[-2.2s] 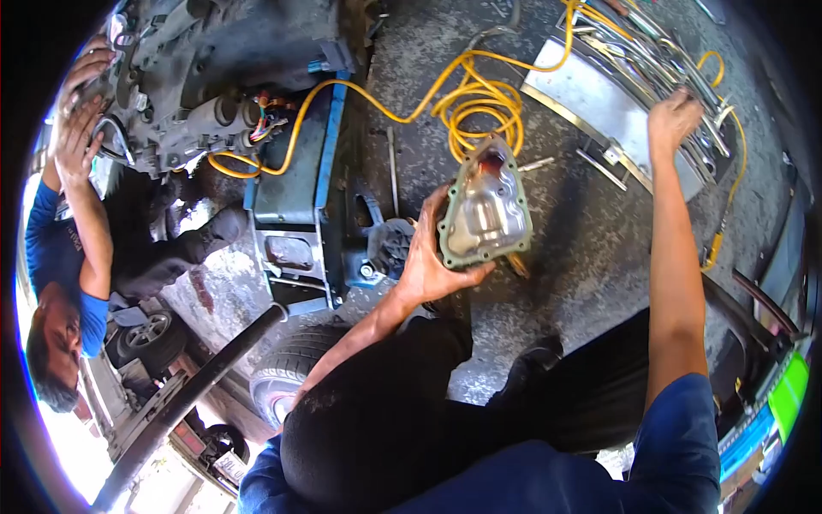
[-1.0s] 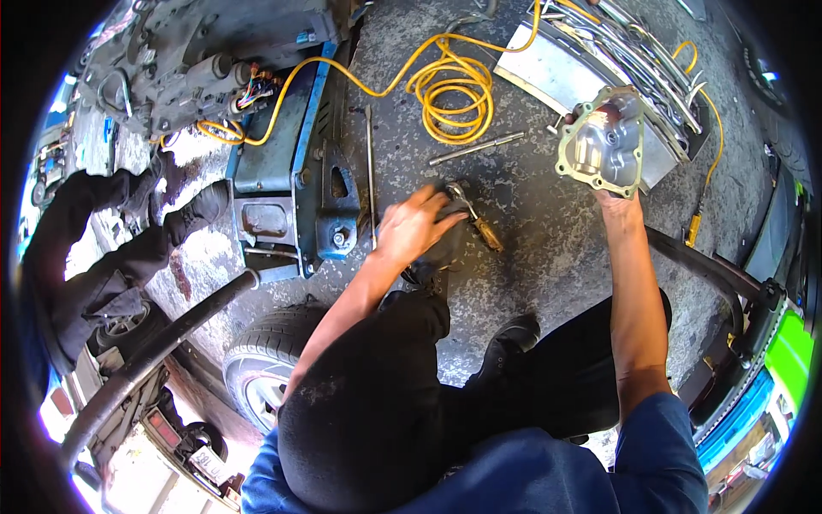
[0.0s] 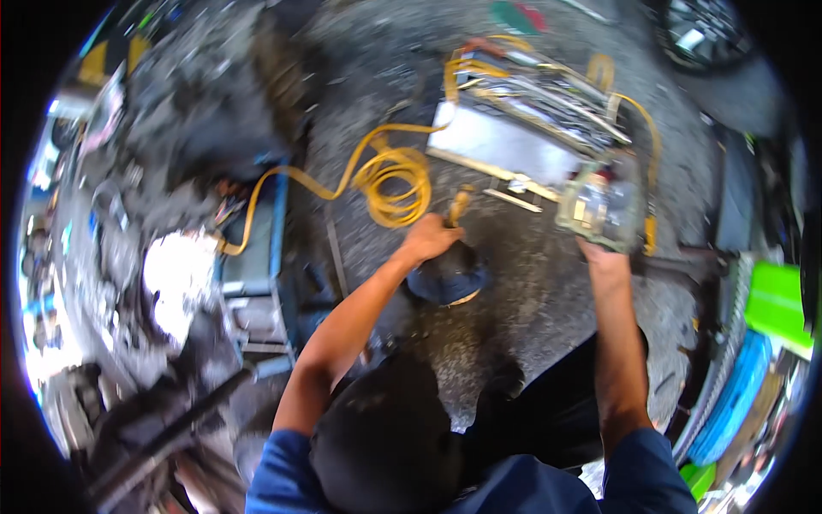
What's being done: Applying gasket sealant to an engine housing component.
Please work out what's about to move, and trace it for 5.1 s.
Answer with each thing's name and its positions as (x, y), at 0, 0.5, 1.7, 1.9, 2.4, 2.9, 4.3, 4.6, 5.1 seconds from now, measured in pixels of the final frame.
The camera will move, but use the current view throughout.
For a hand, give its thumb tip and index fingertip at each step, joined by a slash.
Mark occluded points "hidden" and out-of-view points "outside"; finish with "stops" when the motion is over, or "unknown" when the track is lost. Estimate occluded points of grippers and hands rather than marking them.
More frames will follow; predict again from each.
aluminium housing cover: (600, 203) (622, 183) hidden hidden hidden hidden hidden hidden hidden
round multicoloured rag: (447, 272) (513, 162) outside outside outside outside outside outside outside
short tool with brownish handle: (459, 208) (491, 112) (267, 450) (272, 480) outside (305, 496) stops
left hand: (475, 228)/(459, 228) (514, 99)/(511, 103) (225, 508)/(228, 491) outside outside outside outside outside outside
right hand: (621, 200)/(606, 189) (649, 173)/(631, 152) unknown

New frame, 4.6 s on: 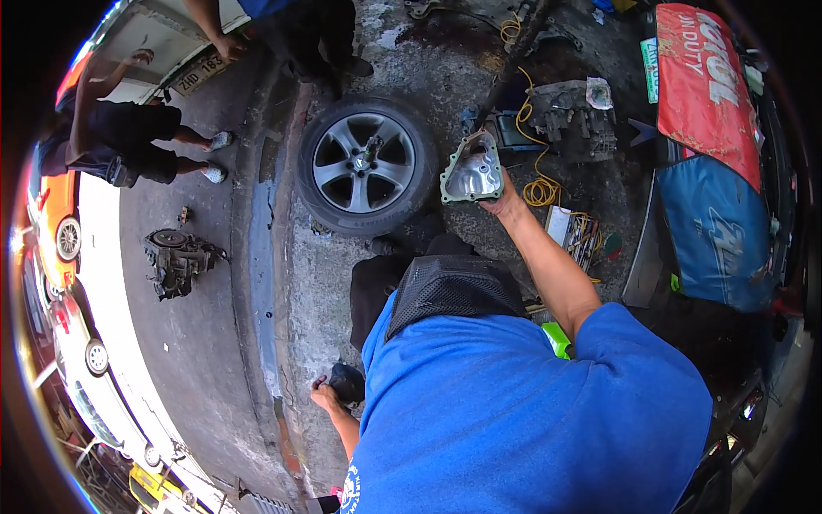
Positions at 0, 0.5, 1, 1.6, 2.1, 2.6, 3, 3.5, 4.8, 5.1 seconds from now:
aluminium housing cover: (473, 171) (380, 155) (238, 197) (234, 193) (266, 220) (301, 250) (290, 241) (277, 244) (169, 242) (152, 266)
round multicoloured rag: (345, 382) (374, 383) (320, 403) (249, 365) (202, 333) (206, 341) (209, 344) hidden (249, 396) (280, 408)
left hand: (324, 388)/(323, 376) (353, 390)/(352, 380) (302, 417)/(300, 408) (228, 371)/(229, 362) (191, 332)/(194, 324) (197, 338)/(201, 333) (199, 339)/(202, 333) (207, 342)/(212, 338) (235, 397)/(236, 391) (269, 412)/(269, 409)
right hand: (479, 155)/(466, 151) (384, 131)/(361, 139) (239, 186)/(232, 190) (242, 175)/(231, 177) (282, 209)/(266, 206) (317, 249)/(302, 240) (306, 239)/(292, 232) (288, 239)/(275, 233) (164, 223)/(159, 235) (144, 249)/(142, 261)

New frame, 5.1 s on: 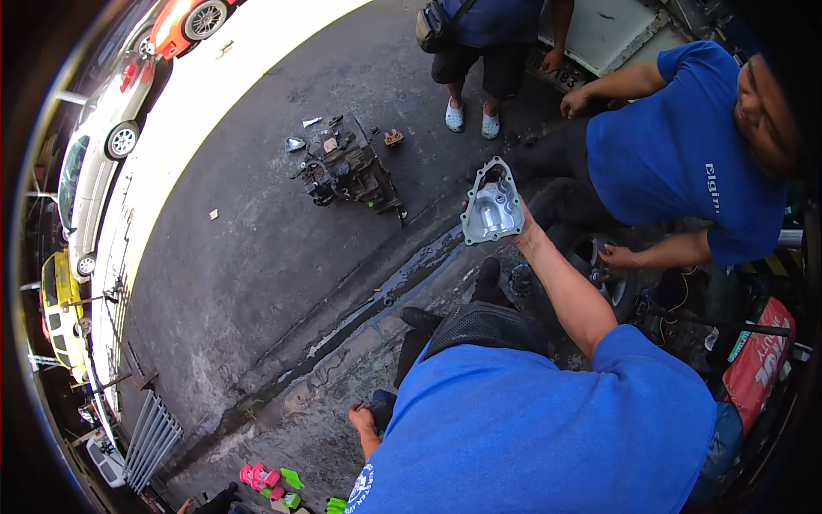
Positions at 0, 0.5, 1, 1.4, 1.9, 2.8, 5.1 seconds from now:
aluminium housing cover: (493, 206) (394, 201) (291, 157) (266, 124) (274, 83) (300, 60) (317, 121)
round multicoloured rag: (381, 407) (325, 403) hidden hidden hidden hidden (352, 118)
left hand: (362, 403)/(362, 398) (292, 388)/(314, 400) (289, 386)/(294, 397) (231, 348)/(232, 356) (158, 163)/(157, 166) (261, 1)/(261, 3) (350, 121)/(353, 126)
right hand: (504, 179)/(483, 182) (398, 176)/(376, 181) (291, 140)/(280, 146) (272, 105)/(262, 111) (282, 75)/(276, 73) (302, 64)/(308, 56) (309, 126)/(313, 126)

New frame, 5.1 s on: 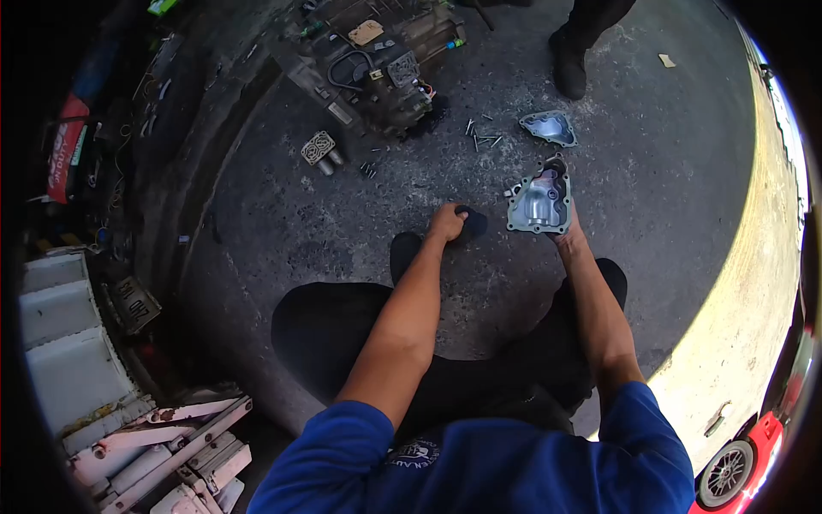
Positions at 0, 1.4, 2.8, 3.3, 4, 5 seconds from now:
aluminium housing cover: (539, 199) (507, 207) (463, 186) (461, 185) (453, 179) (447, 178)
round multicoloured rag: (470, 225) (451, 229) (427, 244) (427, 244) (427, 244) (416, 251)
left hand: (469, 213)/(464, 205) (456, 195)/(455, 189) (465, 216)/(458, 192) (460, 214)/(454, 190) (447, 199)/(442, 183) (415, 238)/(399, 226)
right hand: (556, 183)/(544, 180) (521, 196)/(509, 193) (481, 177)/(469, 173) (488, 179)/(476, 180) (498, 190)/(488, 192) (503, 195)/(509, 200)

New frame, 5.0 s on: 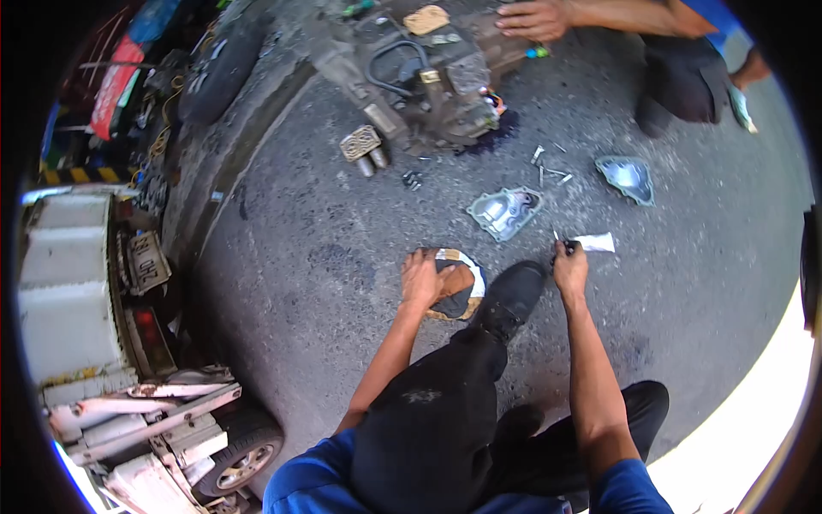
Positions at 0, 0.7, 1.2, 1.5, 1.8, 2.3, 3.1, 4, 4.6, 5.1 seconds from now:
round multicoloured rag: (453, 284) (471, 283) (596, 269) (601, 304) (563, 312) (556, 312) (565, 284) (566, 204) (560, 205) (557, 221)
small thin metal tool: (561, 242) (574, 247) (586, 252) (593, 255) (602, 259) stops
left hand: (457, 265)/(443, 247) (461, 264)/(461, 252) (590, 295)/(583, 294) (598, 322)/(601, 297) (581, 283)/(574, 286) (563, 290)/(576, 259) (546, 266)/(556, 269) (453, 217)/(449, 209) unknown
right hand: (565, 241)/(571, 247) (576, 250)/(578, 256) (608, 279)/(600, 271) (606, 294)/(585, 277) (571, 300)/(553, 288) (576, 282)/(558, 270) (574, 264)/(582, 256) (544, 215)/(548, 194) (543, 220)/(544, 194) (538, 234)/(546, 212)

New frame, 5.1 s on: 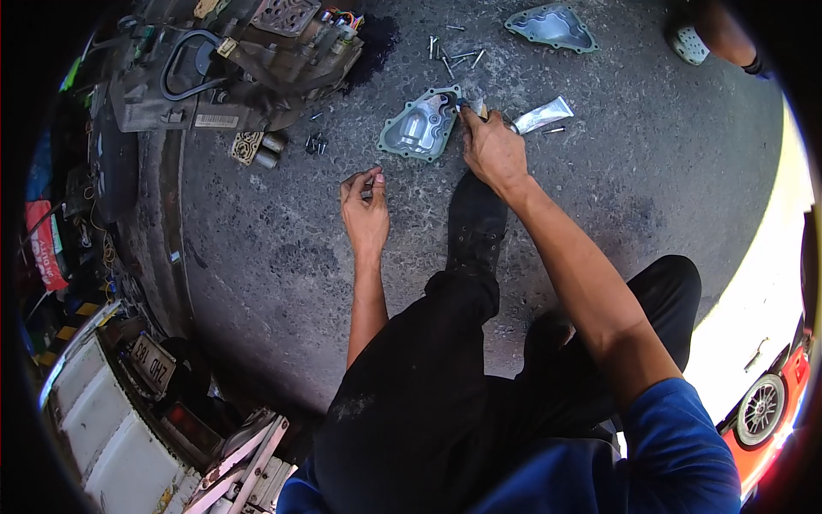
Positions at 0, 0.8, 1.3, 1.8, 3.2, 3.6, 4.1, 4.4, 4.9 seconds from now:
round multicoloured rag: (477, 112) (474, 118) (455, 93) (403, 133) (447, 153) (466, 155) (450, 169) (482, 186) (562, 174)
left hand: (380, 174)/(377, 168) (386, 175)/(380, 166) (381, 165)/(376, 147) (381, 168)/(378, 149) (385, 157)/(378, 142) (390, 166)/(375, 141) (388, 168)/(370, 143) (468, 168)/(457, 132) (542, 161)/(550, 145)
right hand: (468, 132)/(466, 105) (464, 141)/(460, 118) (435, 107)/(441, 89) (402, 160)/(395, 135) (450, 178)/(436, 152) (472, 175)/(454, 152) (451, 191)/(443, 167) (501, 144)/(480, 136) (567, 138)/(560, 129)

